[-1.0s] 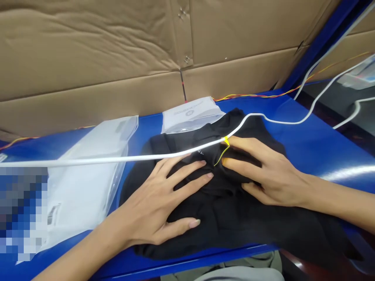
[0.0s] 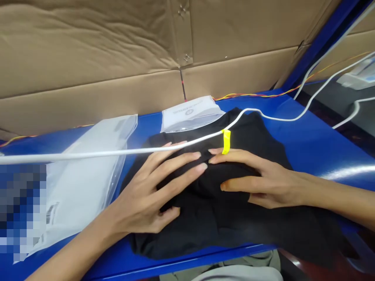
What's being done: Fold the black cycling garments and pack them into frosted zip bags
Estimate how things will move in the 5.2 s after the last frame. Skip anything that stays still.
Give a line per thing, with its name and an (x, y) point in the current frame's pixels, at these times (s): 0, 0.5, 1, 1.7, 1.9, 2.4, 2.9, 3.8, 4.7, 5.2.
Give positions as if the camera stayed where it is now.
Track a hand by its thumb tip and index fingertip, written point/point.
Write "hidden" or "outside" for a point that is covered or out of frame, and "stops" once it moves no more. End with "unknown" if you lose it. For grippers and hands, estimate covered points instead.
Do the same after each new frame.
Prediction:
black cycling garment with white logo: (205, 172) (209, 169) (211, 167) (211, 171) (212, 184) (213, 196) (211, 191) (210, 185) (191, 187) (203, 173)
frosted zip bag: (114, 140) (114, 140) (112, 138) (163, 137) (179, 141) (181, 142) (181, 142) (176, 142) (197, 132) (189, 134)
left hand: (180, 193)/(204, 169) (184, 179)/(197, 170) (143, 147)/(133, 143) (146, 152)/(155, 147) (165, 171)/(178, 166) (167, 171)/(177, 170) (170, 168)/(177, 162) (158, 164)/(174, 157) (182, 168)/(198, 148) (177, 170)/(198, 150)
right hand: (240, 185)/(219, 193) (229, 177)/(221, 179) (239, 163)/(216, 155) (241, 172)/(231, 177) (245, 179)/(231, 186) (241, 197)/(223, 200) (241, 181)/(224, 182) (235, 172)/(217, 155) (216, 170)/(196, 170) (226, 157)/(205, 147)

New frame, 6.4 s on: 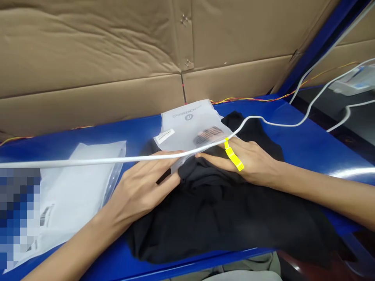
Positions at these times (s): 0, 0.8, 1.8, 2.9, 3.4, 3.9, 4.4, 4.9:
black cycling garment with white logo: (206, 165) (204, 158) (189, 149) hidden hidden (142, 127) stops
frosted zip bag: (192, 134) (193, 138) (189, 140) hidden hidden (141, 122) stops
left hand: (176, 171)/(188, 160) (179, 174)/(185, 179) (174, 170)/(181, 175) unknown
right hand: (224, 157)/(196, 156) (222, 165)/(201, 151) (206, 177)/(194, 157) (215, 175)/(203, 170) (213, 174)/(202, 166) (220, 145)/(211, 133) (223, 145)/(214, 135) (240, 236)/(251, 200)

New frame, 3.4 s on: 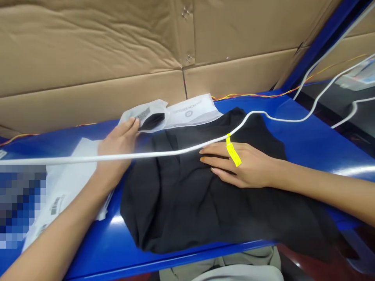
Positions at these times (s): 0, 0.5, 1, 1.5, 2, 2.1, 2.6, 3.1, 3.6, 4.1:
black cycling garment with white logo: (226, 215) (226, 215) (226, 215) (223, 211) (222, 211) (222, 211) (218, 219) (209, 167) (205, 164) (206, 165)
right hand: (214, 169)/(203, 162) (221, 141)/(212, 129) (224, 141)/(215, 132) (240, 229)/(251, 195) (261, 196)/(267, 195) (262, 195)/(260, 199) unknown

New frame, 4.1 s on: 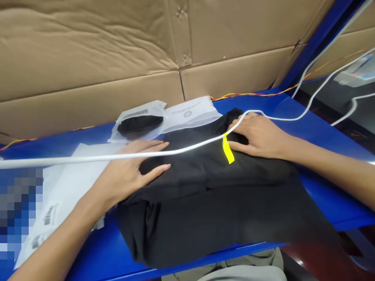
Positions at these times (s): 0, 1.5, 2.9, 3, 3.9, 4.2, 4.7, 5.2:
black cycling garment with white logo: (205, 167) (222, 178) (180, 163) (179, 165) (187, 164) (190, 161) (198, 163) (204, 155)
left hand: (170, 165)/(167, 146) (189, 221)/(207, 174) unknown
right hand: (224, 143)/(227, 139) (230, 150)/(221, 130) (214, 180)/(201, 159) (209, 184)/(202, 154) (230, 164)/(206, 157) (226, 172)/(200, 158) (211, 158)/(212, 133) (222, 145)/(222, 114)

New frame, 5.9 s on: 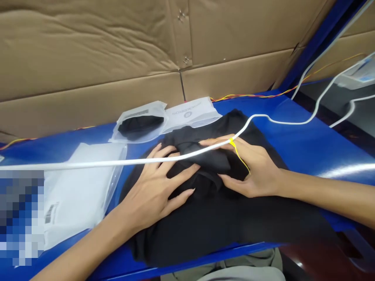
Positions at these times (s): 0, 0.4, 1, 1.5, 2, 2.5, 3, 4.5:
black cycling garment with white logo: (202, 162) (202, 172) (202, 170) (200, 158) (203, 155) (208, 158) (206, 163) (202, 199)
frosted zip bag: (190, 113) (190, 113) (190, 113) (190, 113) (190, 113) (191, 114) (201, 110) (192, 136)
left hand: (187, 185)/(199, 167) (190, 181)/(189, 145) (183, 180)/(197, 152) (184, 173)/(184, 137) (174, 165)/(174, 134) (180, 142)/(189, 127) (181, 138)/(192, 119) (181, 163)/(195, 152)
right hand: (221, 172)/(204, 150) (218, 204)/(194, 164) (218, 177)/(206, 171) (225, 155)/(216, 158) (230, 153)/(216, 147) (232, 169)/(218, 156) (250, 185)/(221, 163) (222, 189)/(218, 196)

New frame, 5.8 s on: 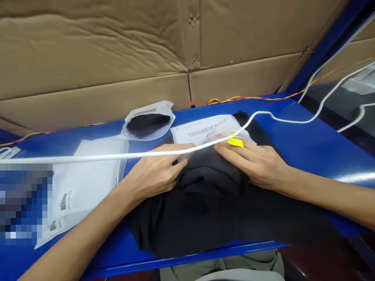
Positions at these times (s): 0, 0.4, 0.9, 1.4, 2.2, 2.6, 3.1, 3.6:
black cycling garment with white logo: (211, 173) (215, 168) (217, 166) (212, 165) (206, 155) (204, 150) (200, 150) (201, 152)
frosted zip bag: (208, 133) (206, 133) (205, 135) (205, 135) (205, 134) (205, 138) (203, 139) (203, 145)
left hand: (188, 166)/(196, 160) (189, 158)/(199, 149) (192, 165)/(209, 153) (193, 163)/(207, 148) (188, 162)/(185, 174) (189, 162)/(190, 168) (179, 149)/(201, 128) (179, 154)/(191, 144)
right hand: (235, 156)/(215, 152) (232, 156)/(207, 152) (234, 151)/(221, 149) (237, 154)/(205, 154) (223, 159)/(213, 157) (217, 164)/(206, 148) (220, 158)/(210, 150) (224, 163)/(214, 165)

